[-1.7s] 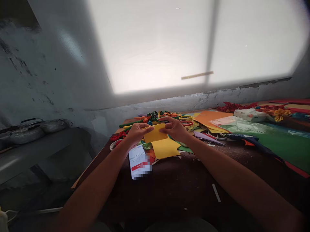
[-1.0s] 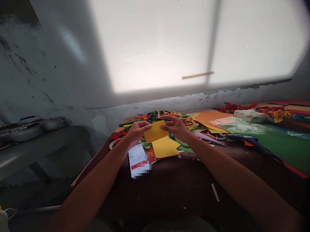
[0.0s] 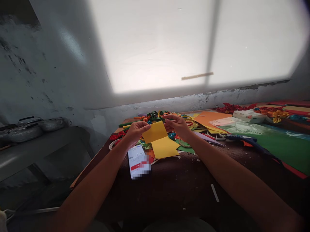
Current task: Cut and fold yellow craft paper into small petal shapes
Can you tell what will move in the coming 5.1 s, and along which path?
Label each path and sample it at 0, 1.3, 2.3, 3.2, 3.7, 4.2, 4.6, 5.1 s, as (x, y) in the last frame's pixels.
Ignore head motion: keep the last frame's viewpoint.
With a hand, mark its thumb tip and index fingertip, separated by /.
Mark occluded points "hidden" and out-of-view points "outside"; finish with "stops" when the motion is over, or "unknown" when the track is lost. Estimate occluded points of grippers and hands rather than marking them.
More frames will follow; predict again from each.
yellow paper piece: (155, 131) (152, 129) (151, 130) (150, 131) (150, 129) (150, 128) (151, 119) (154, 127)
left hand: (154, 125)/(150, 129) (153, 127)/(151, 124) (153, 126)/(153, 125) (153, 126)/(151, 128) (152, 125)/(150, 126) (151, 125)/(148, 123) (149, 120)/(147, 117) (154, 124)/(147, 120)
right hand: (164, 119)/(161, 118) (185, 129)/(182, 131) (152, 131)/(158, 135) (152, 131)/(163, 131) (152, 131)/(161, 128) (172, 125)/(174, 123) (153, 123)/(155, 127) (154, 123)/(153, 123)

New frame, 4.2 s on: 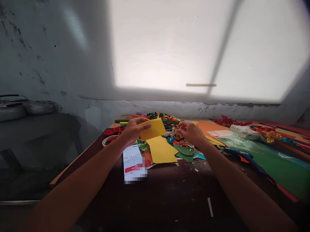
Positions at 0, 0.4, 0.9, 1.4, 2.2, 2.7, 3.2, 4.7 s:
yellow paper piece: (152, 129) (155, 120) (157, 129) (158, 129) (155, 134) (148, 139) (156, 124) (150, 121)
left hand: (154, 126)/(150, 123) (153, 121)/(150, 117) (158, 126)/(150, 121) (160, 127)/(154, 126) (159, 126)/(156, 127) (152, 122)/(149, 127) (155, 126)/(156, 129) (151, 123)/(147, 130)
right hand: (174, 130)/(176, 128) (156, 125)/(157, 129) (158, 124)/(156, 124) (160, 126)/(157, 123) (158, 126)/(158, 127) (152, 137)/(154, 137) (165, 121)/(162, 123) (224, 130)/(223, 129)

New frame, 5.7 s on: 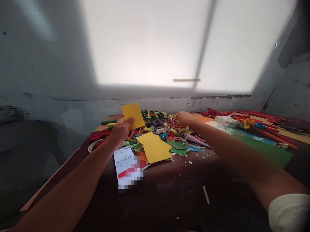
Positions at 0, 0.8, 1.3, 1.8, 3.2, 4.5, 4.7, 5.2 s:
yellow paper piece: (133, 116) (131, 115) (124, 109) (124, 110) (135, 116) (159, 120) (157, 119) (153, 131)
yellow paper rectangle: hidden hidden hidden hidden hidden (145, 134) (148, 142) (148, 142)
red and yellow handled scissors: (174, 121) (186, 110) (156, 137) (156, 138) (166, 133) (180, 116) (180, 115) (177, 119)
left hand: (137, 117)/(136, 121) (135, 116)/(134, 119) (129, 112)/(129, 115) (131, 111)/(130, 116) (142, 125)/(140, 134) (151, 127)/(145, 135) (145, 120)/(140, 117) (153, 129)/(150, 131)
right hand: (175, 123)/(176, 120) (178, 109)/(181, 115) (162, 133)/(162, 150) (163, 133)/(162, 151) (169, 124)/(168, 147) (162, 122)/(171, 121) (161, 124)/(170, 121) (157, 128)/(167, 125)

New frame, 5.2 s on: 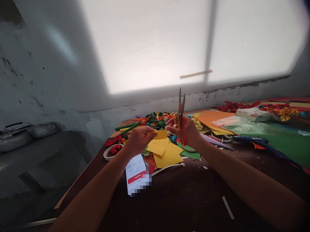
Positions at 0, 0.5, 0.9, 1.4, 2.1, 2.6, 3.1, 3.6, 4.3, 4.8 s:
yellow paper piece: (159, 135) (157, 126) (150, 121) (135, 114) (134, 114) (139, 116) (144, 119) (149, 125) (161, 137) (164, 130)
red and yellow handled scissors: (181, 121) (182, 121) (177, 123) (167, 141) (167, 140) (168, 139) (170, 135) (175, 124) (175, 149) (175, 149)
left hand: (159, 133)/(157, 135) (160, 130)/(157, 134) (153, 124)/(151, 132) (139, 118)/(139, 124) (139, 119)/(139, 123) (144, 121)/(143, 128) (150, 124)/(146, 133) (154, 129)/(150, 135) (163, 143)/(151, 146) (158, 137)/(159, 130)
right hand: (163, 132)/(174, 127) (162, 132)/(173, 126) (164, 130)/(170, 133) (166, 137)/(172, 154) (167, 137)/(171, 153) (168, 133)/(173, 152) (170, 129)/(174, 149) (168, 126)/(178, 136) (168, 125)/(166, 125) (169, 126)/(171, 125)

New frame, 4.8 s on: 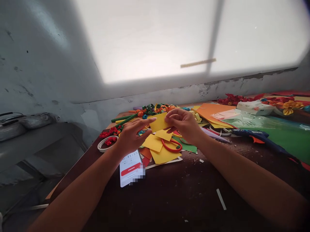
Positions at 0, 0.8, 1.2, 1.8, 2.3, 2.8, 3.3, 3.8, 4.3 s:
yellow paper piece: (159, 122) (160, 123) (159, 124) (158, 124) (161, 124) (158, 123) (159, 116) (153, 118) (155, 115)
left hand: (153, 129)/(154, 122) (158, 126)/(151, 124) (162, 128)/(152, 121) (163, 130)/(155, 119) (163, 131)/(158, 119) (157, 132)/(156, 114) (156, 130)/(153, 116) (156, 131)/(157, 129) (160, 128)/(149, 117)
right hand: (164, 117)/(167, 117) (158, 126)/(168, 126) (158, 126)/(170, 125) (158, 126)/(163, 115) (158, 128)/(162, 114) (169, 112)/(174, 111) (165, 123)/(160, 120) (161, 130)/(159, 129) (157, 128)/(161, 128)

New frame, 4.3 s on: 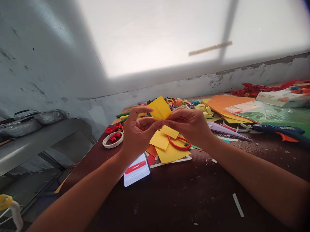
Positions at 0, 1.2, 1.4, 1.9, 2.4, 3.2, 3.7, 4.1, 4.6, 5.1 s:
yellow paper piece: (159, 109) (160, 112) (160, 112) (158, 116) (158, 115) (158, 118) (163, 115) (165, 114) stops
left hand: (165, 123)/(153, 112) (166, 123)/(150, 101) (165, 124)/(152, 102) (162, 121)/(155, 104) (166, 124)/(152, 99) (156, 123)/(155, 129) (160, 123)/(157, 132) (161, 124)/(162, 136) (168, 125)/(163, 133) (162, 121)/(162, 137)
right hand: (162, 124)/(167, 124) (164, 126)/(168, 107) (164, 126)/(167, 108) (162, 129)/(164, 108) (164, 125)/(166, 108) (167, 132)/(161, 132) (162, 129)/(165, 129) (160, 130)/(168, 127) (162, 127)/(168, 118) (163, 128)/(168, 101)

